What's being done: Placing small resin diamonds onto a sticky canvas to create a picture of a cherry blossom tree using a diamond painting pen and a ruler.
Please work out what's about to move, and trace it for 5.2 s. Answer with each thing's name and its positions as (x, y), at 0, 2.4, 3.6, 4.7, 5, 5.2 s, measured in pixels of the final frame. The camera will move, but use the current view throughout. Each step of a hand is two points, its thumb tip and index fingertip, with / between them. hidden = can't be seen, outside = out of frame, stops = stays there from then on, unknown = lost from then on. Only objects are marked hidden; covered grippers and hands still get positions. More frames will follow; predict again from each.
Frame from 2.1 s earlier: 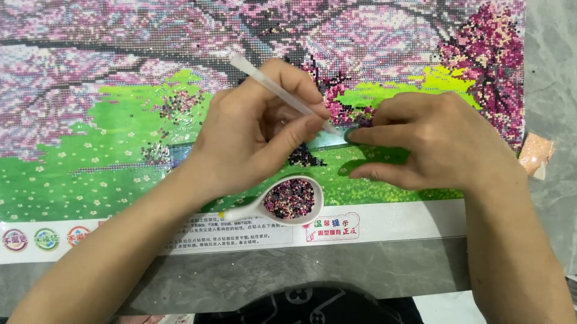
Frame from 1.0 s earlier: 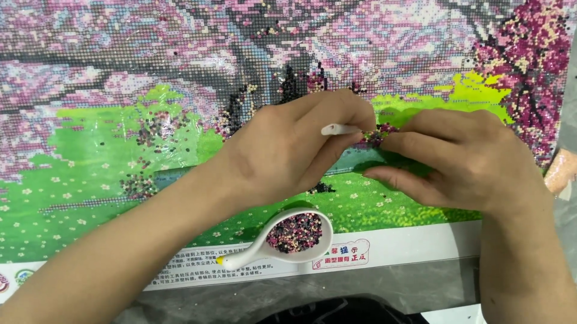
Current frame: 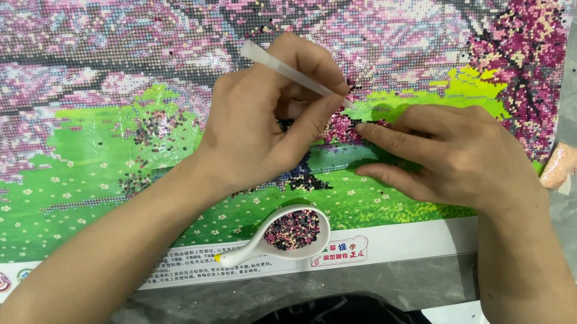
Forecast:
right hand: (359, 171)/(362, 129) (375, 204)/(367, 107) (389, 201)/(373, 156) (372, 211)/(356, 182) (365, 213)/(358, 185) (362, 207)/(350, 178)

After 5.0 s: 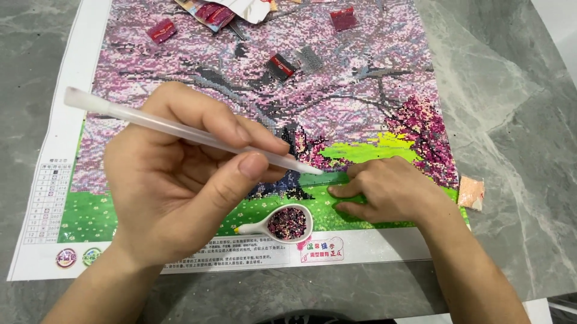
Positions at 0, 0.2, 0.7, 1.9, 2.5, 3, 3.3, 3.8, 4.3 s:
translucent white diamond painting pen: (194, 134) (198, 135) (192, 124) (235, 115) (291, 142) stops
left hand: (259, 158)/(240, 135) (263, 158)/(241, 135) (258, 146)/(240, 124) (284, 133)/(274, 121) (302, 157)/(304, 148) stops
right hand: (336, 208)/(333, 197) (334, 203)/(327, 188) (337, 167)/(341, 162) (337, 215)/(341, 200) (337, 223)/(339, 219) (340, 211)/(336, 211) (335, 206)/(333, 203) (337, 196)/(335, 193) (341, 214)/(337, 210)

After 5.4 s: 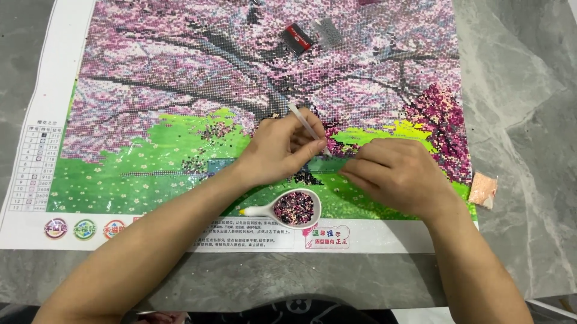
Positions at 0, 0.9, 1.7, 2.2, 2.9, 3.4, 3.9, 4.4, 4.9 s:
translucent white diamond painting pen: (309, 130) (310, 129) (309, 129) (310, 129) (308, 128) (308, 128) (314, 129) (323, 141) (323, 142)
transparent blue ruler: (309, 166) (226, 168) stops
left hand: (319, 143)/(323, 135) (320, 142)/(323, 135) (319, 142)/(322, 134) (320, 143)/(322, 135) (319, 142)/(321, 134) (319, 143)/(321, 135) (338, 149)/(337, 135) (350, 168)/(344, 152) (350, 171)/(345, 155)
right hand: (344, 169)/(350, 172) (346, 207)/(343, 198) (345, 213)/(342, 206) (354, 208)/(349, 200) (340, 200)/(335, 193) (343, 169)/(348, 172) (351, 185)/(358, 183) (361, 203)/(370, 191) (359, 203)/(369, 191)

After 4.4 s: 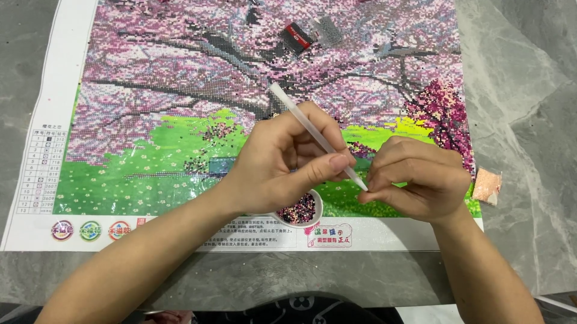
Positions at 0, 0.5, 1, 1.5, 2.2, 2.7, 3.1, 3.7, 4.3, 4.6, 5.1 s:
translucent white diamond painting pen: (319, 137) (320, 137) (318, 136) (320, 138) (322, 139) (328, 141) (333, 144) (344, 155) (347, 161) (348, 162) (344, 159)
left hand: (346, 163)/(341, 148) (347, 166)/(341, 150) (346, 163)/(341, 148) (347, 165)/(343, 151) (353, 177)/(350, 163) (353, 178)/(354, 163) (355, 181)/(355, 167) (360, 192)/(360, 181) (361, 199)/(360, 188) (361, 200)/(360, 189) (360, 194)/(360, 184)
right hand: (359, 198)/(368, 186) (357, 199)/(367, 187) (358, 199)/(369, 186) (358, 200)/(369, 186) (357, 203)/(367, 187) (355, 210)/(365, 191) (354, 216)/(365, 192) (355, 228)/(362, 197) (354, 233)/(363, 202) (355, 231)/(364, 201) (359, 231)/(365, 196)

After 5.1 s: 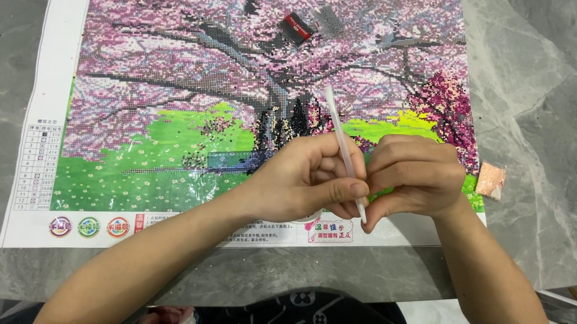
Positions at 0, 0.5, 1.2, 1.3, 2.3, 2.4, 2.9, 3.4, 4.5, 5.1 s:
translucent white diamond painting pen: (346, 154) (315, 106) (311, 66) (310, 71) (315, 92) (314, 91) (318, 94) (306, 84) (293, 66) (306, 82)
transparent blue ruler: (234, 160) (234, 160) (234, 160) (234, 160) (234, 160) (234, 160) (234, 160) (234, 160) (234, 160) (331, 142)
left hand: (363, 190)/(363, 179) (342, 141)/(340, 133) (335, 90)/(328, 84) (335, 94)/(327, 87) (333, 105)/(326, 98) (333, 105)/(326, 98) (333, 106)/(327, 100) (330, 96)/(324, 94) (313, 83)/(309, 85) (320, 98)/(316, 93)
right hand: (361, 227)/(368, 192) (353, 198)/(366, 166) (325, 168)/(340, 160) (326, 166)/(342, 159) (337, 144)/(347, 135) (338, 143)/(347, 134) (329, 152)/(338, 126) (325, 158)/(330, 122) (321, 188)/(340, 145) (329, 172)/(336, 132)

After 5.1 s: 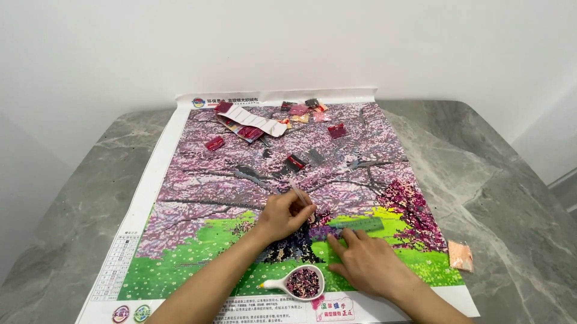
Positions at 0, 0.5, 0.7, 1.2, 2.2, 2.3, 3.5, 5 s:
translucent white diamond painting pen: (302, 199) (309, 214) (320, 218) (319, 219) (318, 224) (319, 223) (318, 239) (288, 225)
transparent blue ruler: (316, 233) (316, 223) (320, 221) (318, 219) (318, 209) (318, 208) (309, 210) (299, 190)
left hand: (313, 209)/(310, 206) (311, 210)/(304, 218) (318, 223)/(309, 226) (319, 224)/(314, 224) (313, 224)/(311, 225) (316, 224)/(312, 225) (316, 237)/(306, 238) (294, 214)/(311, 214)
right hand: (328, 266)/(329, 233) (319, 254)/(322, 223) (320, 254)/(322, 223) (320, 252)/(317, 223) (322, 246)/(321, 220) (321, 246)/(321, 220) (323, 247)/(322, 217) (304, 290)/(303, 264)

